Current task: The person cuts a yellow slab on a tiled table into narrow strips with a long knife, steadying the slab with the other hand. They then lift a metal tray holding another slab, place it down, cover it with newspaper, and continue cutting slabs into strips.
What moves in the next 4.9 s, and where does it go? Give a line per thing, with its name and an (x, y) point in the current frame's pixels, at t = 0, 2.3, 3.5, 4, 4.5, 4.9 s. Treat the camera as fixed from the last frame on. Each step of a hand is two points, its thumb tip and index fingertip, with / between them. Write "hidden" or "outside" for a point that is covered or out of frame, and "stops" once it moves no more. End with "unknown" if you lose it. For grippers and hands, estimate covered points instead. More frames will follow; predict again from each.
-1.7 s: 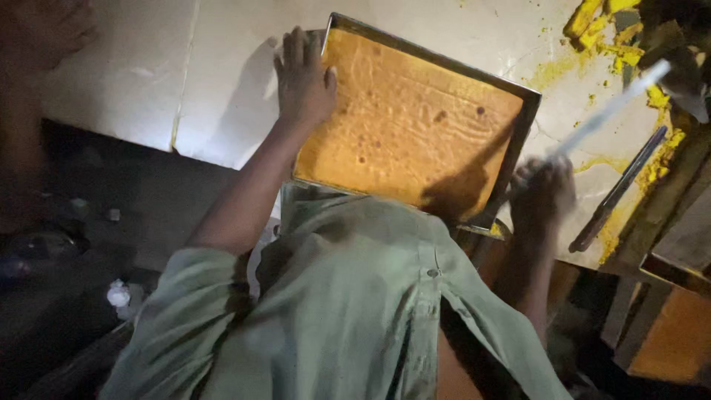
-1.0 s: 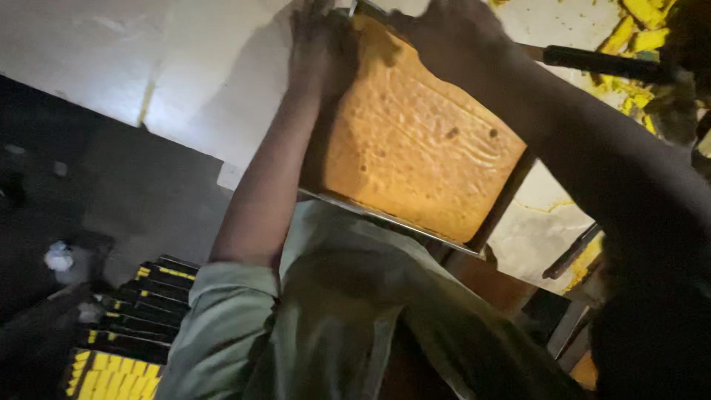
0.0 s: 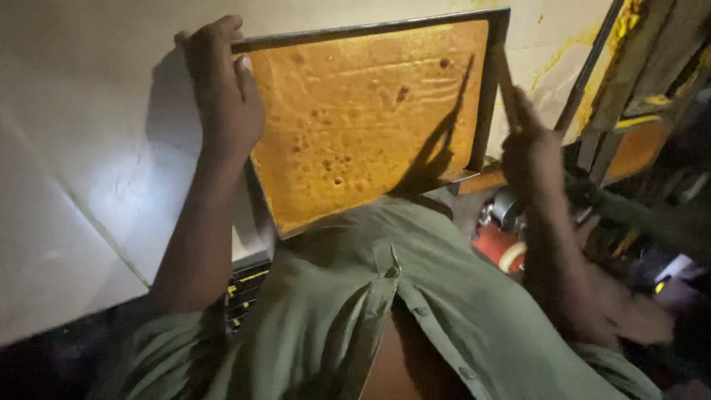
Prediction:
rectangular metal baking tray: (369, 117) (376, 132) (367, 163) (357, 125) (353, 122) (362, 162)
golden yellow cake slab: (367, 117) (383, 152) (367, 182) (368, 139) (371, 142) hidden
long knife with black handle: (511, 100) (459, 160) (314, 247) (560, 74) (610, 47) (610, 47)
left hand: (241, 64)/(236, 29) (259, 167)/(222, 153) (251, 84)/(235, 88) (215, 72)/(201, 63) (199, 120)/(192, 134) (180, 234)/(152, 217)
right hand: (517, 131)/(521, 75) (509, 207)/(501, 173) (328, 281)/(315, 245) (556, 107)/(565, 84) (461, 66)/(468, 62) (493, 169)/(497, 152)

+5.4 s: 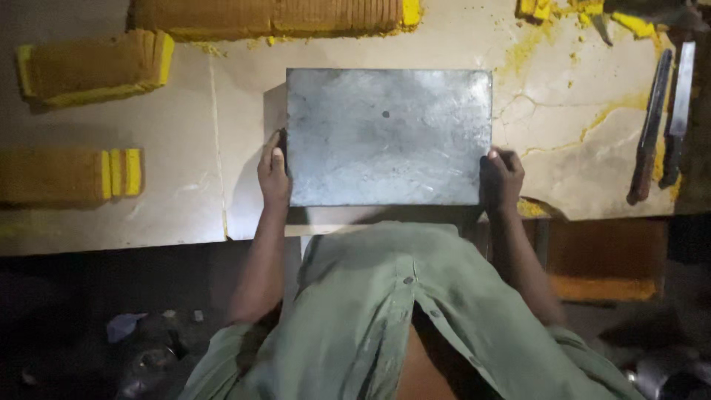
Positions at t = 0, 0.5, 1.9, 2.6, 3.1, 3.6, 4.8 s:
rectangular metal baking tray: (389, 137) (390, 139) outside hidden hidden hidden hidden
golden yellow cake slab: hidden hidden (396, 151) (396, 151) (383, 136) (392, 146) (388, 142)
greasy newspaper liner: hidden hidden (396, 151) (396, 151) (383, 135) (390, 144) (389, 166)
left hand: (279, 143)/(276, 127) (281, 139)/(295, 132) (517, 145)/(515, 129) (453, 193)/(451, 180) (306, 100)/(302, 85) (306, 98)/(305, 95) (410, 201)/(402, 199)
right hand: (496, 148)/(492, 148) (493, 141)/(484, 137) outside unknown

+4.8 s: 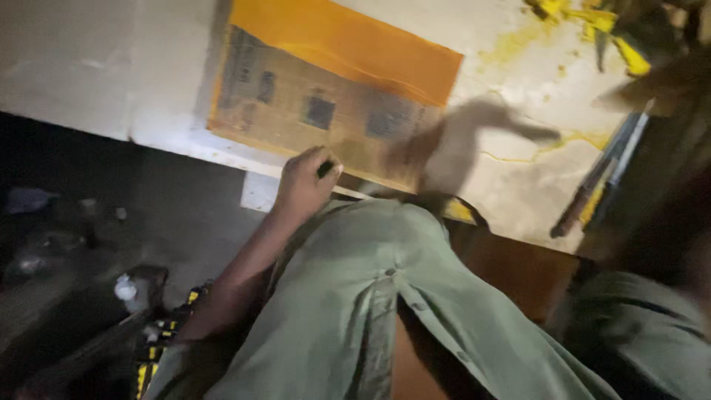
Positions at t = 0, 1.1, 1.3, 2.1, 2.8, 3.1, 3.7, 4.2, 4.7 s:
greasy newspaper liner: (322, 117) (299, 103) (309, 128) (314, 116) (293, 126) (169, 111) hidden hidden hidden
narrow strip of greasy paper: hidden hidden hidden hidden hidden (319, 189) (319, 189) (350, 217) (371, 247)
left hand: (337, 164)/(330, 160) (251, 107)/(253, 100) (287, 188)/(284, 183) (416, 137)/(428, 121) (331, 196)/(336, 192) (140, 174)/(141, 170) (159, 87)/(139, 57) (305, 174)/(300, 164) (344, 245)/(344, 241)
right hand: (645, 64)/(662, 46) (384, 103)/(386, 75) (382, 136)/(369, 112) (584, 163)/(607, 143) (369, 173)/(374, 140) (187, 132)/(177, 95) (353, 114)/(359, 98) (486, 181)/(488, 175) (388, 218)/(382, 202)

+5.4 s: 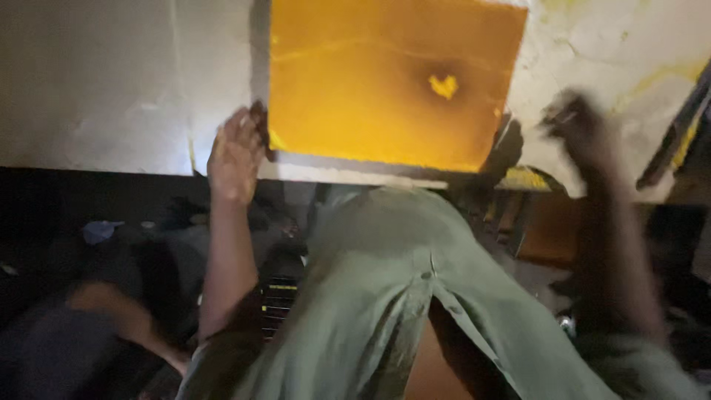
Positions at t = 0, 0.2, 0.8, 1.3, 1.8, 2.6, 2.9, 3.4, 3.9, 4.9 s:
golden yellow cake slab: (391, 80) (395, 70) (402, 49) (382, 56) (388, 45) (390, 83) (396, 82) stops
long knife with brown wooden handle: (678, 128) (678, 128) (678, 128) (678, 128) (678, 128) (678, 128) (704, 105) (541, 105) (405, 62) (407, 49)
left hand: (222, 127)/(247, 106) (224, 137)/(257, 113) (318, 92)/(332, 51) (467, 182)/(463, 158) (290, 72)/(279, 26) (312, 78)/(292, 21) (338, 132)/(326, 84) (305, 146)/(285, 87) (313, 162)/(289, 88) (367, 157)/(375, 101)
right hand: (564, 112)/(564, 95) (514, 113)/(499, 129) (549, 102)/(523, 108) (481, 223)/(477, 212) (488, 117)/(490, 111) (561, 114)/(576, 101) (652, 143)/(704, 121) (493, 156)/(513, 144) (390, 118)/(405, 99) (387, 92)/(417, 59)

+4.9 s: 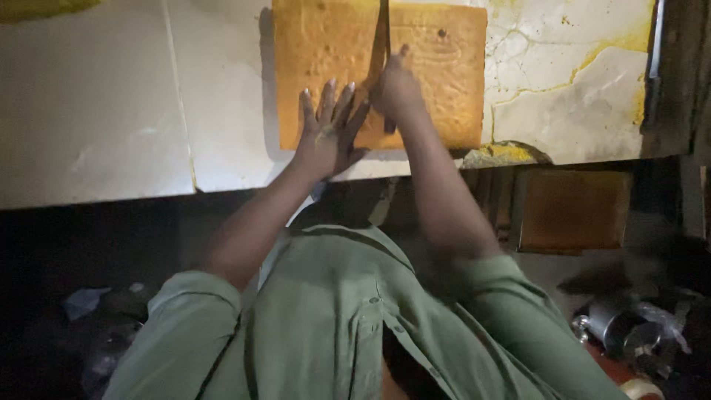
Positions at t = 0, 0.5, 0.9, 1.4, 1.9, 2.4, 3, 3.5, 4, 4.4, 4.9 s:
long knife with brown wooden handle: (388, 44) (389, 144) (390, 141) (331, 45) (327, 32) (333, 135) (407, 128) (446, 36) (452, 6) (451, 111) (438, 157)
left hand: (364, 154)/(365, 99) (369, 150)/(365, 100) (358, 156)/(362, 100) (304, 149)/(301, 104) (305, 152)/(305, 107) (318, 152)/(305, 94) (310, 156)/(296, 97) (356, 170)/(355, 106) (412, 147)/(423, 98) (416, 147)/(426, 93) (397, 147)/(407, 97)
right hand: (374, 92)/(396, 60) (387, 166)/(394, 143) (389, 180)/(404, 154) (332, 106)/(344, 82) (335, 102)/(344, 81) (334, 180)/(345, 152) (391, 173)/(407, 149) (426, 104)/(442, 74) (427, 75)/(439, 49) (433, 143)/(439, 121) (426, 191)/(437, 171)

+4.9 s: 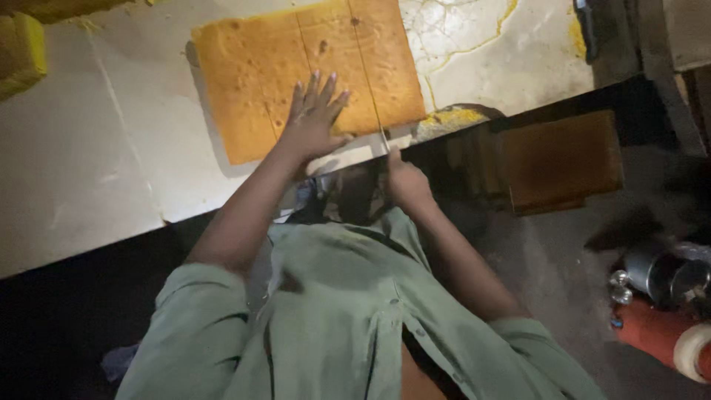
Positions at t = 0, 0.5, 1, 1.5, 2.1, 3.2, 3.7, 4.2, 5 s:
golden yellow cake slab: (309, 72) (344, 67) outside (510, 5) stops
long knife with brown wooden handle: (384, 139) (458, 209) (450, 132) (352, 46) (513, 71) (380, 152) (378, 147) (390, 149) (381, 143)
narrow yellow cake strip: (233, 91) (264, 84) (434, 14) (432, 6) (438, 31) (298, 141) (299, 146) (299, 143) (300, 105)
left hand: (346, 139)/(341, 90) (287, 113)/(259, 69) (443, 32)/outside (231, 167)/(192, 159) outside (366, 126)/(350, 95) (361, 126)/(345, 91) (375, 158)/(374, 141) (297, 73)/(274, 39)
right hand: (391, 176)/(398, 154) (433, 249)/(452, 243) (472, 164)/(478, 141) (388, 74)/(385, 71) (466, 128)/(474, 117) (394, 202)/(400, 184) (395, 196)/(394, 173) (392, 202)/(400, 188) (388, 195)/(396, 180)

